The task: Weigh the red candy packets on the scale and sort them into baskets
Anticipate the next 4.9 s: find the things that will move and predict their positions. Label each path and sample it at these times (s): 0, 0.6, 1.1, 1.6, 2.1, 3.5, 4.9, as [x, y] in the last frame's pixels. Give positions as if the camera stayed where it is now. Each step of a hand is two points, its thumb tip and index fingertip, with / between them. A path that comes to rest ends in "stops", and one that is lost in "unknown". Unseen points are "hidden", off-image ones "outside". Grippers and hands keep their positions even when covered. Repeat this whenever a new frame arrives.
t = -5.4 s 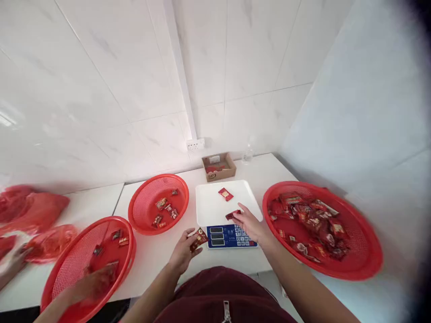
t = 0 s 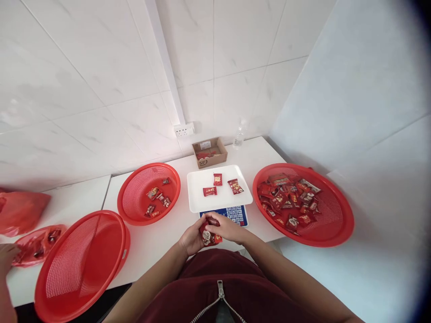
red and white candy packet: [211, 223] [225, 194] [222, 191] stops
small orange candy: [218, 239] [225, 205] [220, 200] stops
candy packet with round white label: [207, 236] [201, 240] [201, 240] [205, 232] hidden [216, 196] [216, 196]
small red and yellow candy: hidden [199, 230] [197, 227] [198, 222] [192, 228] [211, 228] hidden
left hand: [206, 215]/[217, 222] [201, 225]/[204, 222] [200, 232]/[200, 224] [203, 222]/[201, 217] [190, 224]/[194, 225] [202, 230]/[199, 241] [232, 235]/[227, 239]
right hand: [205, 229]/[202, 220] [221, 199]/[224, 194] [221, 201]/[224, 188] [198, 238]/[199, 232] [215, 206]/[214, 203] [211, 226]/[216, 234] [283, 209]/[280, 207]

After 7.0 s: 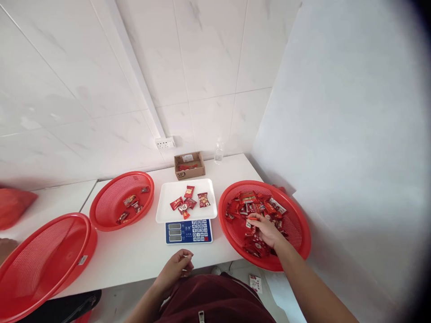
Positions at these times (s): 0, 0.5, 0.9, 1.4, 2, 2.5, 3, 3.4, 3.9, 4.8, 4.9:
red plastic basket: [122, 200] [122, 200] [122, 200] [122, 200] [122, 200] [122, 200] [111, 196] [89, 194] [53, 210] [46, 222] [46, 222]
red plastic basket: [44, 265] [44, 265] [44, 265] [44, 265] [44, 265] [44, 265] [44, 265] [44, 265] [44, 265] [101, 218] [108, 221]
bunch of patterned red packets: [251, 224] [234, 226] [216, 241] [186, 243] [144, 268] [131, 270] [130, 272] [131, 269] [131, 269] [169, 245] [185, 239]
left hand: [194, 253]/[193, 256] [219, 229]/[226, 237] [214, 248]/[209, 235] [175, 246]/[172, 243] [138, 250]/[145, 244] [82, 238]/[101, 223] [91, 229]/[97, 219] [88, 219]/[89, 214] [86, 212]/[85, 206] [123, 243]/[131, 232] [127, 245]/[136, 234]
right hand: [247, 220]/[249, 217] [234, 216]/[237, 213] [230, 219]/[231, 214] [204, 229]/[199, 230] [138, 259]/[144, 270] [129, 263]/[135, 273] [127, 269]/[133, 276] [128, 265]/[135, 274] [129, 264]/[135, 273] [169, 238]/[171, 240] [185, 232]/[186, 233]

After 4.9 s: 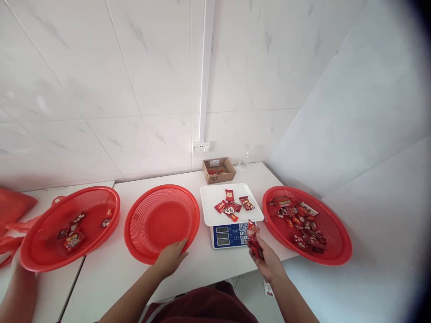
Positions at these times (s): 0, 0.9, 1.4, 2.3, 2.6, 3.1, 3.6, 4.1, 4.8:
red plastic basket: [162, 223] [173, 232] [172, 233] [171, 234] [170, 234] [170, 235] [171, 236] [170, 235] [169, 230]
red candy packet: [221, 206] [221, 206] [221, 206] [205, 194] [187, 204] [156, 220] stops
dark red and gold candy packet: [246, 204] [246, 200] [223, 207] [160, 223] stops
red and white candy packet: [235, 206] [235, 206] [235, 206] [235, 206] [235, 206] [229, 210] [218, 198] [170, 215] [170, 215]
small orange candy: [233, 217] [233, 217] [233, 217] [233, 217] hidden hidden hidden [233, 215] [196, 226]
candy packet with round white label: [229, 211] [229, 211] [223, 211] [209, 211] [155, 252] stops
left hand: [187, 251]/[187, 239] [198, 260]/[196, 247] [198, 262]/[196, 248] [197, 264]/[196, 248] [196, 264]/[195, 249] stops
right hand: [253, 233]/[253, 234] [246, 207]/[241, 200] [216, 207]/[214, 193] [207, 196]/[204, 189] [217, 208]/[218, 195] [227, 209]/[225, 207] [215, 195]/[212, 195] [236, 216]/[230, 213] [229, 203]/[226, 200]

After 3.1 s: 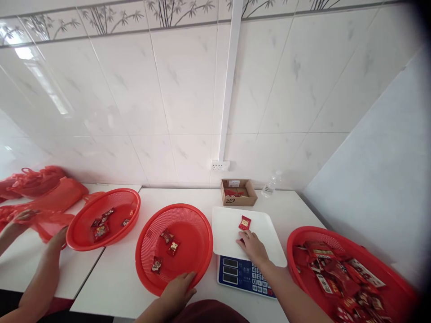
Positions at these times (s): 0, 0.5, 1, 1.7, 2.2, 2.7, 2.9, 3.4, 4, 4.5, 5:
red plastic basket: [174, 249] [174, 251] [174, 250] [175, 243] [174, 239] [165, 227] stops
red candy packet with yellow label: [245, 223] [245, 223] [245, 223] [243, 229] [179, 236] stops
red and white candy packet: [242, 240] [230, 223] [179, 226] stops
small orange candy: hidden hidden [247, 248] [202, 247] [168, 246] stops
large plain red packet: hidden hidden hidden hidden hidden hidden hidden hidden [311, 260] outside outside
left hand: [194, 291]/[196, 274] [194, 291]/[197, 273] [194, 289]/[197, 272] [192, 287]/[193, 271] [184, 281]/[189, 267] [192, 245]/[192, 230] [201, 235]/[213, 242] [244, 253]/[255, 259] [285, 275]/[289, 277] [327, 288]/[313, 279] [344, 301]/[329, 298]
right hand: [239, 239]/[238, 235] [226, 219]/[223, 218] [248, 250]/[242, 244] [242, 231]/[240, 227] [202, 245]/[203, 231] [265, 301]/[261, 295] [289, 298]/[283, 292] [324, 272]/[323, 276] [314, 264]/[313, 271] outside [348, 321]/outside

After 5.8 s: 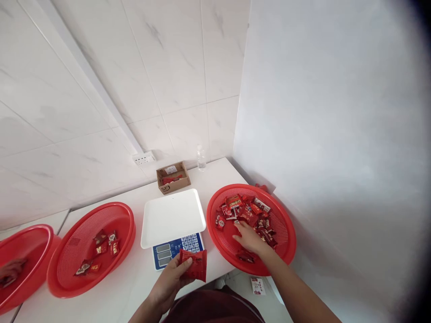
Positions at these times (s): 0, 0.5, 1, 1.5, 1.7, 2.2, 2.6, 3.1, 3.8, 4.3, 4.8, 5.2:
large plain red packet: [193, 266] [189, 263] [191, 258] [200, 254] [215, 233] hidden hidden hidden hidden hidden hidden hidden
handful of red candy packets: hidden hidden hidden hidden hidden hidden hidden hidden hidden [255, 222] [238, 227] [204, 258]
left hand: [192, 256]/[194, 253] [189, 255]/[190, 253] [189, 250]/[191, 249] [195, 248]/[197, 247] [208, 236]/[205, 225] [194, 260]/[195, 258] [193, 262]/[194, 260] [192, 264]/[193, 262] [194, 263]/[195, 262] [193, 262]/[194, 262] [203, 251]/[205, 245] [194, 265]/[193, 261]
right hand: [235, 233]/[233, 224] [232, 232]/[227, 224] [242, 224]/[241, 212] [250, 235]/[252, 222] unknown

